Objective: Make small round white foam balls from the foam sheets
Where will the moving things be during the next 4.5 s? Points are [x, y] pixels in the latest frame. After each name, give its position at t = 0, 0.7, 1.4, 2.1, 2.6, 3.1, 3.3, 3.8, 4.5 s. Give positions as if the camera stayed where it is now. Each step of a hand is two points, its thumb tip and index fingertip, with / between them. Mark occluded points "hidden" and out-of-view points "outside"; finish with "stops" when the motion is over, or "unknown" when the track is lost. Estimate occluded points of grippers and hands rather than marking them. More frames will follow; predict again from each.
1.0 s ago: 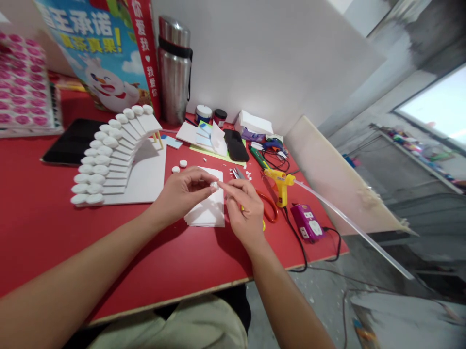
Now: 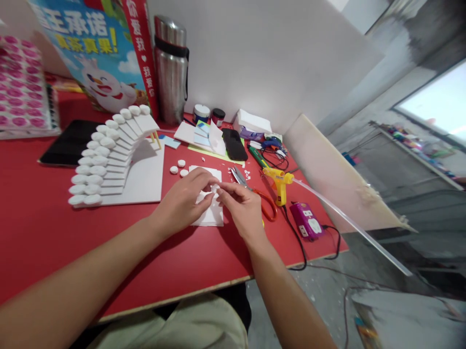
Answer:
small round white foam piece: [215, 188] [215, 188] [217, 183] [207, 175] [205, 174] [206, 173] [207, 173] [211, 177] [211, 183]
yellow-handled scissors: [245, 190] [245, 190] [245, 190] [244, 194] [246, 195] [249, 195] [259, 198] [242, 217] [235, 212]
left hand: [213, 191]/[220, 187] [216, 188]/[216, 190] [219, 185]/[213, 182] [206, 178]/[207, 169] [202, 174]/[203, 170] [203, 173]/[204, 170] [205, 177]/[204, 171] [213, 182]/[209, 175] [218, 190]/[217, 186]
right hand: [218, 190]/[216, 185] [220, 191]/[214, 185] [223, 193]/[217, 176] [249, 208]/[250, 195] [255, 210]/[257, 191] [253, 205]/[256, 196] [253, 205]/[257, 195] [231, 223]/[239, 208] [217, 226]/[233, 201]

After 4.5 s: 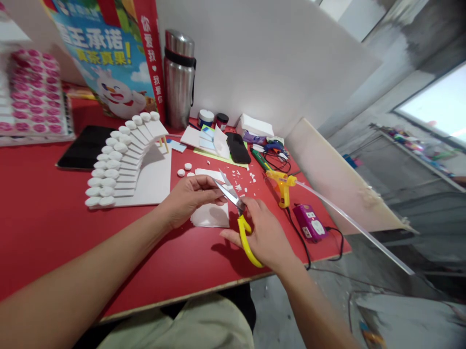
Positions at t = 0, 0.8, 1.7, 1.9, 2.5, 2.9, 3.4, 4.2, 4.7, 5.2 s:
yellow-handled scissors: [241, 213] [248, 216] [252, 212] [252, 211] [240, 212] [240, 212] [240, 212] [252, 208] [251, 210] [239, 210]
left hand: [226, 192]/[224, 189] [228, 193]/[224, 188] [217, 182]/[218, 184] [217, 181]/[217, 181] [221, 187]/[220, 181] [222, 188]/[222, 182] [222, 187]/[219, 184] [216, 179]/[216, 182] [216, 177]/[216, 179] [217, 185]/[214, 184]
right hand: [224, 227]/[238, 203] [234, 216]/[242, 209] [240, 217]/[248, 201] [239, 217]/[247, 201] [225, 221]/[241, 198] [224, 220]/[239, 198] [224, 220]/[239, 199] [237, 210]/[250, 195] [235, 216]/[247, 196] [224, 218]/[241, 192]

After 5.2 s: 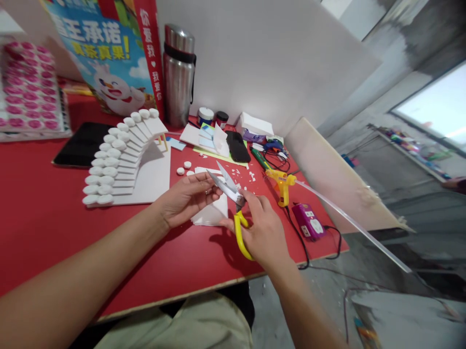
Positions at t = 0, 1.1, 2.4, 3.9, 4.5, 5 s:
small round white foam piece: [218, 180] [220, 182] [212, 180] [212, 178] [176, 153] [179, 160]
yellow-handled scissors: [239, 208] [255, 203] [251, 183] stops
left hand: [217, 184]/[214, 183] [219, 184]/[220, 178] [218, 184]/[218, 180] [216, 183]/[220, 174] [180, 156]/[179, 149] [177, 164]/[177, 167]
right hand: [225, 217]/[241, 191] [244, 205]/[253, 195] [213, 177]/[217, 185] [218, 171]/[218, 182] [224, 166]/[220, 176] [220, 174]/[216, 178]

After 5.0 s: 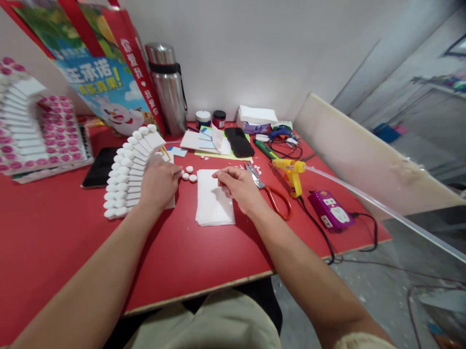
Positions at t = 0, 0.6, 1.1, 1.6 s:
left hand: [179, 171]/[182, 174] [179, 166]/[184, 157] [189, 174]/[198, 162] [194, 164]/[204, 156]
right hand: [217, 173]/[214, 178] [232, 158]/[235, 147] [233, 151]/[243, 145] unknown

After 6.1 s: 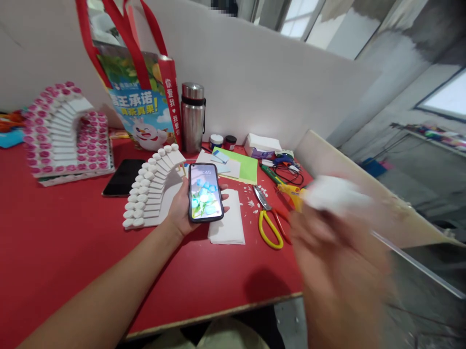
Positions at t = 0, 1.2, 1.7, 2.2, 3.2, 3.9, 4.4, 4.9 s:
black smartphone: [205, 192] [217, 185] [219, 186] [220, 185] [223, 188] [223, 188] [223, 188] [228, 187]
left hand: [189, 177]/[216, 176] [201, 180]/[224, 185] [203, 181]/[226, 187] [206, 182]/[224, 185] [209, 183]/[227, 186] [208, 183]/[226, 185] [207, 183]/[226, 185] [217, 189]/[228, 185]
right hand: [299, 194]/[289, 188] [216, 206]/[219, 181] [243, 178]/[228, 182] [227, 185]/[224, 179] [241, 180]/[228, 185] [241, 180]/[229, 185] [238, 182]/[232, 184] [239, 179]/[237, 185]

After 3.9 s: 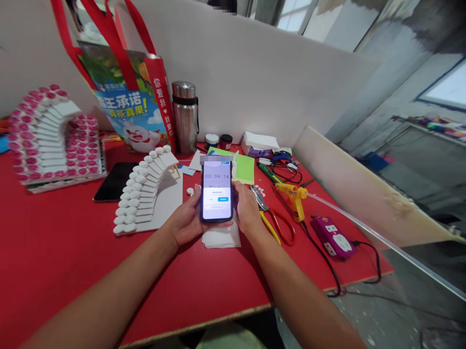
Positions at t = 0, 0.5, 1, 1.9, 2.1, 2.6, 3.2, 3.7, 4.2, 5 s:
left hand: [201, 185]/[221, 186] [200, 185]/[221, 186] [211, 191]/[223, 187] [211, 193]/[212, 178] [210, 193]/[212, 179] [211, 193]/[212, 179] [210, 193]/[210, 179] [212, 195]/[212, 181] [212, 198]/[213, 183] [214, 198]/[217, 185]
right hand: [235, 181]/[222, 186] [231, 183]/[226, 185] [233, 180]/[231, 186] [224, 195]/[224, 179] [223, 195]/[224, 178] [224, 195]/[224, 178] [234, 179]/[226, 180] [233, 183]/[233, 187] [238, 182]/[241, 191] [242, 179]/[247, 191]

